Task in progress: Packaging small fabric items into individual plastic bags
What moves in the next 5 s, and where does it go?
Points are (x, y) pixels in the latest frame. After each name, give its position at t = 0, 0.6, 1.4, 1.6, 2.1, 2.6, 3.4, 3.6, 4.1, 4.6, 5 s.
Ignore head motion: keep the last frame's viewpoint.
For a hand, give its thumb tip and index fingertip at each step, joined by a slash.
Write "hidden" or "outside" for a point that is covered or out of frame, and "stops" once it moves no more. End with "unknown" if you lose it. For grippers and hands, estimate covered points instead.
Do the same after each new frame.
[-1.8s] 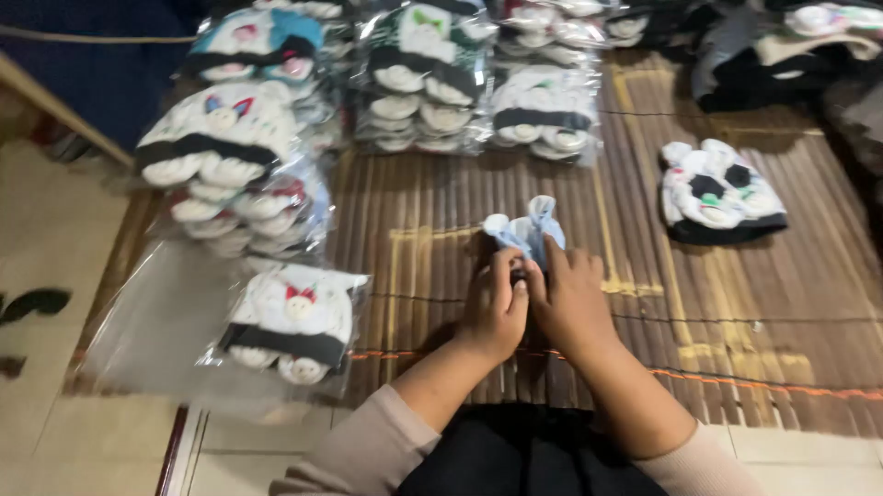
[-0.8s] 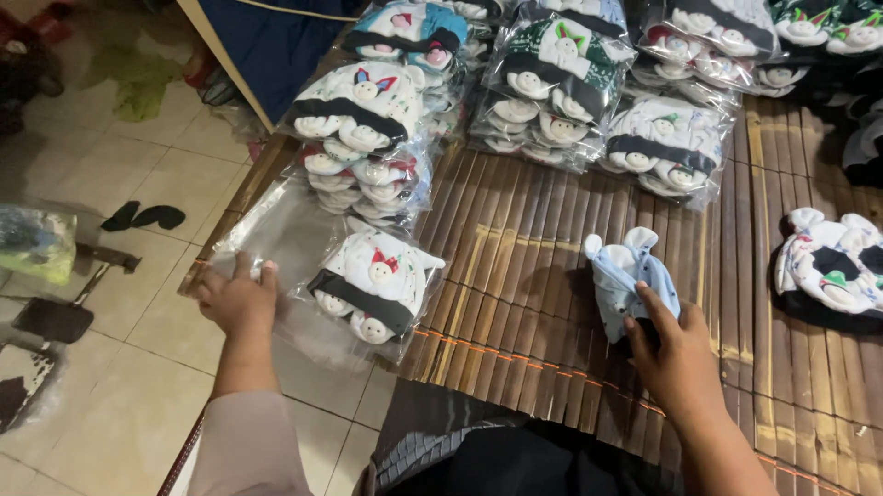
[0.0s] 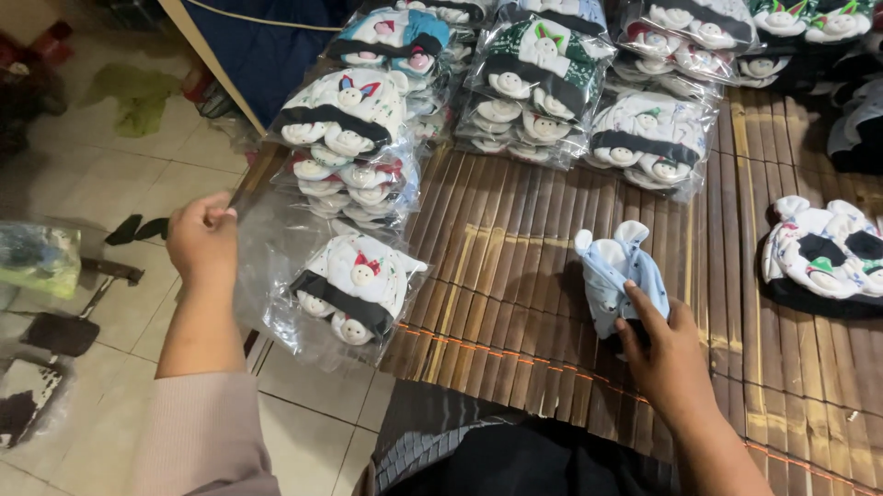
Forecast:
light blue baby hat and booties set: (621, 282) (628, 283) outside outside (820, 332) (816, 340) (809, 351) (804, 353) (792, 361) (788, 370) (748, 373)
clear plastic bag: (276, 269) (201, 173) (734, 210) (675, 235) (616, 284) (661, 279) (662, 271) (664, 276) (641, 269) (635, 274) (650, 252)
left hand: (228, 220)/(227, 199) (168, 171)/(176, 122) (595, 138)/(608, 101) (566, 150)/(584, 134) (544, 203)/(549, 177) (635, 369)/(626, 356) (617, 342)/(620, 341) (619, 347)/(631, 361) (593, 353)/(601, 340) (584, 344)/(613, 331) (613, 333)/(615, 323)
right hand: (621, 329)/(629, 286) (626, 335)/(636, 293) (854, 382)/outside (855, 389)/outside (806, 386)/(836, 337) (803, 392)/(833, 347) (803, 408)/(830, 360) (799, 413)/(820, 364) (802, 429)/(817, 373) (801, 444)/(812, 385) (767, 441)/(772, 387)

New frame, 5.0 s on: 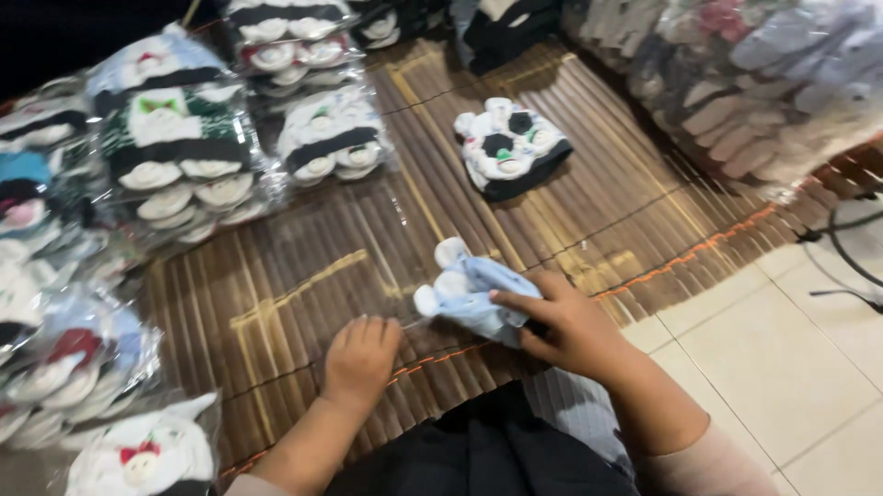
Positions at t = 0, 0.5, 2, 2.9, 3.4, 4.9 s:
light blue baby hat and booties set: (480, 298) (457, 329) (453, 325) (429, 312) (380, 295) (346, 295)
clear plastic bag: (345, 265) (350, 272) (390, 302) (383, 305) (338, 280) (317, 283)
left hand: (396, 332)/(393, 322) (397, 312)/(381, 320) (409, 328)/(402, 305) (414, 334)/(415, 315) (439, 336)/(429, 316) (384, 329)/(377, 300)
right hand: (523, 335)/(497, 297) (510, 359)/(473, 330) (496, 358)/(481, 294) (467, 357)/(462, 314) (440, 333)/(444, 310) (411, 365)/(397, 333)

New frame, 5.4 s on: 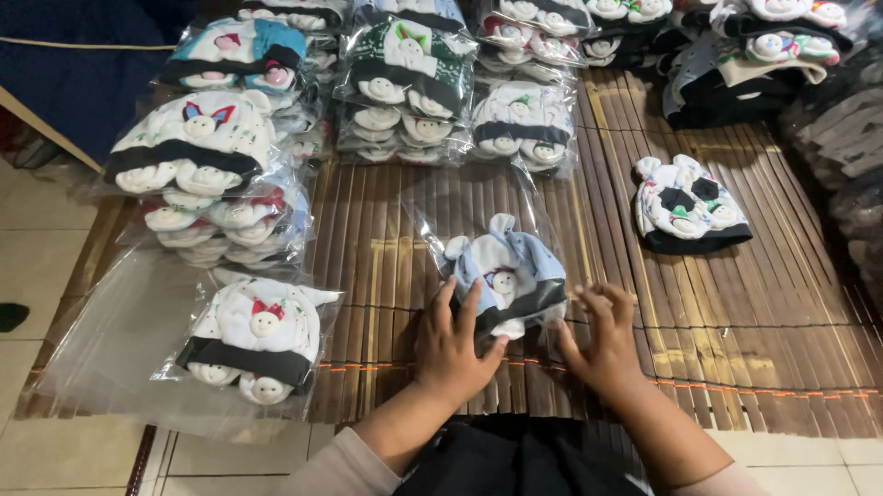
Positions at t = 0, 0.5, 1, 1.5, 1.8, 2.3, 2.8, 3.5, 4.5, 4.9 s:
light blue baby hat and booties set: (506, 276) (506, 267) (506, 262) (511, 266) (523, 261) (524, 219) (513, 181) (504, 261) (499, 261) (493, 268)
clear plastic bag: (490, 251) (500, 245) (504, 238) (510, 245) (523, 242) (525, 207) (517, 161) (512, 289) (514, 297) (513, 303)
left hand: (504, 336)/(479, 281) (474, 308)/(478, 282) (479, 295)/(467, 280) (476, 296)/(468, 259) (481, 244)/(477, 233) (471, 190)/(490, 179) (433, 124)/(454, 105) (505, 374)/(513, 343) (453, 274)/(428, 246) (452, 280)/(424, 248)
right hand: (560, 321)/(577, 288) (553, 298)/(552, 285) (547, 300)/(559, 289) (558, 301)/(560, 267) (570, 265)/(564, 243) (593, 186)/(588, 193) (605, 138)/(602, 132) (540, 424)/(536, 393) (466, 319)/(466, 281) (482, 329)/(470, 298)

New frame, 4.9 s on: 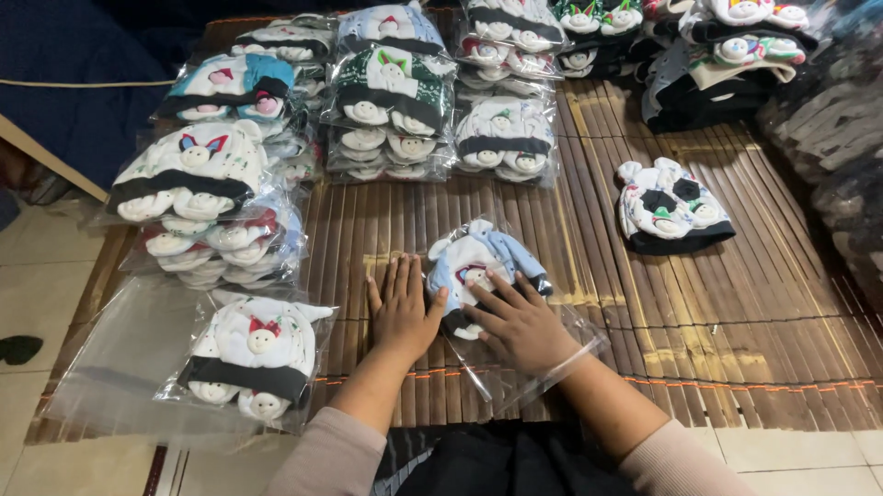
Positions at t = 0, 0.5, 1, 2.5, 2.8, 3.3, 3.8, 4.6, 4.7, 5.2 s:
light blue baby hat and booties set: (484, 276) (483, 284) (482, 282) (476, 281) (480, 285) (503, 282) (499, 285) (503, 297) stops
left hand: (446, 289)/(417, 259) (450, 304)/(429, 260) (451, 304)/(432, 258) (525, 316)/(519, 247) (525, 318)/(531, 254) (522, 302)/(513, 259) (507, 301)/(484, 253) (436, 343)/(418, 312) (441, 355)/(423, 322) (439, 352)/(424, 334)
right hand: (476, 336)/(463, 305) (479, 354)/(469, 317) (501, 335)/(481, 290) (516, 318)/(525, 270) (521, 332)/(533, 282) (532, 293)/(532, 255) (513, 297)/(516, 261) (592, 351)/(591, 344) (584, 360)/(583, 353) (571, 361)/(571, 356)

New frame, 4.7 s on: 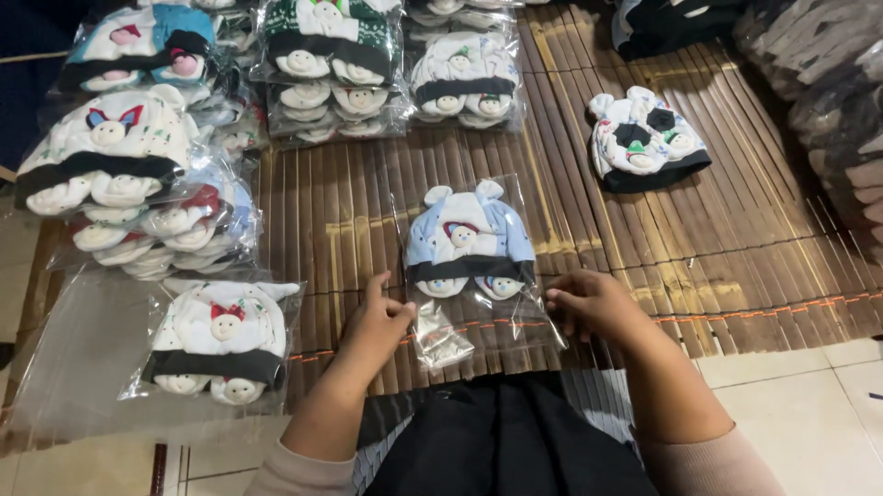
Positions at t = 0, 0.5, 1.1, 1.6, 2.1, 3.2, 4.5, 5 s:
light blue baby hat and booties set: (469, 242) (468, 244) (465, 235) (457, 209) (460, 205) (465, 206) (463, 223) (472, 229)
clear plastic bag: (473, 271) (475, 270) (475, 267) (459, 235) (462, 213) (466, 208) (466, 223) (472, 229)
left hand: (410, 308)/(389, 277) (409, 305)/(393, 289) (397, 250)/(372, 227) (409, 245)/(382, 196) (395, 243)/(388, 207) (397, 261)/(405, 231) (406, 273)/(392, 236) (482, 216)/(459, 172)
right hand: (554, 295)/(553, 289) (541, 298)/(542, 293) (559, 255)/(555, 254) (539, 237)/(541, 230) (534, 235)/(536, 224) (531, 256)/(532, 247) (440, 268)/(438, 224) (473, 220)/(476, 176)

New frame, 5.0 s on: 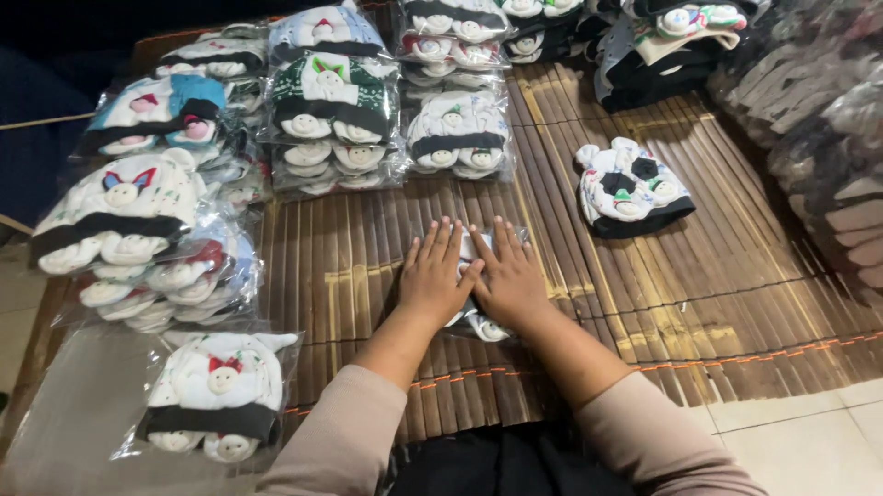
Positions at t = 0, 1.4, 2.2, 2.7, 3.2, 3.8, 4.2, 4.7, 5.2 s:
light blue baby hat and booties set: (472, 278) (471, 283) (477, 288) (486, 317) (487, 228) (485, 127) (471, 127) stops
clear plastic bag: (472, 278) (471, 283) (478, 288) (486, 317) (487, 228) (485, 127) (471, 127) stops
white patterned baby hat set with black patches: (631, 187) (631, 187) (631, 187) (631, 187) (631, 187) (631, 187) (631, 187) (641, 185) (597, 185)
left hand: (481, 266)/(458, 224) (461, 271)/(451, 239) (418, 292)/(379, 268) (439, 320)/(437, 313) (457, 233)/(446, 204) (474, 103)/(472, 64) (510, 128)/(497, 104) (517, 291)/(523, 237) (361, 425)/(356, 392)
right hand: (472, 270)/(474, 227) (465, 275)/(482, 234) (482, 365)/(469, 297) (498, 395)/(487, 339) (532, 381)/(537, 320) (526, 380)/(531, 324) (522, 380)/(526, 328) (650, 244)/(633, 206) (622, 230)/(615, 188)

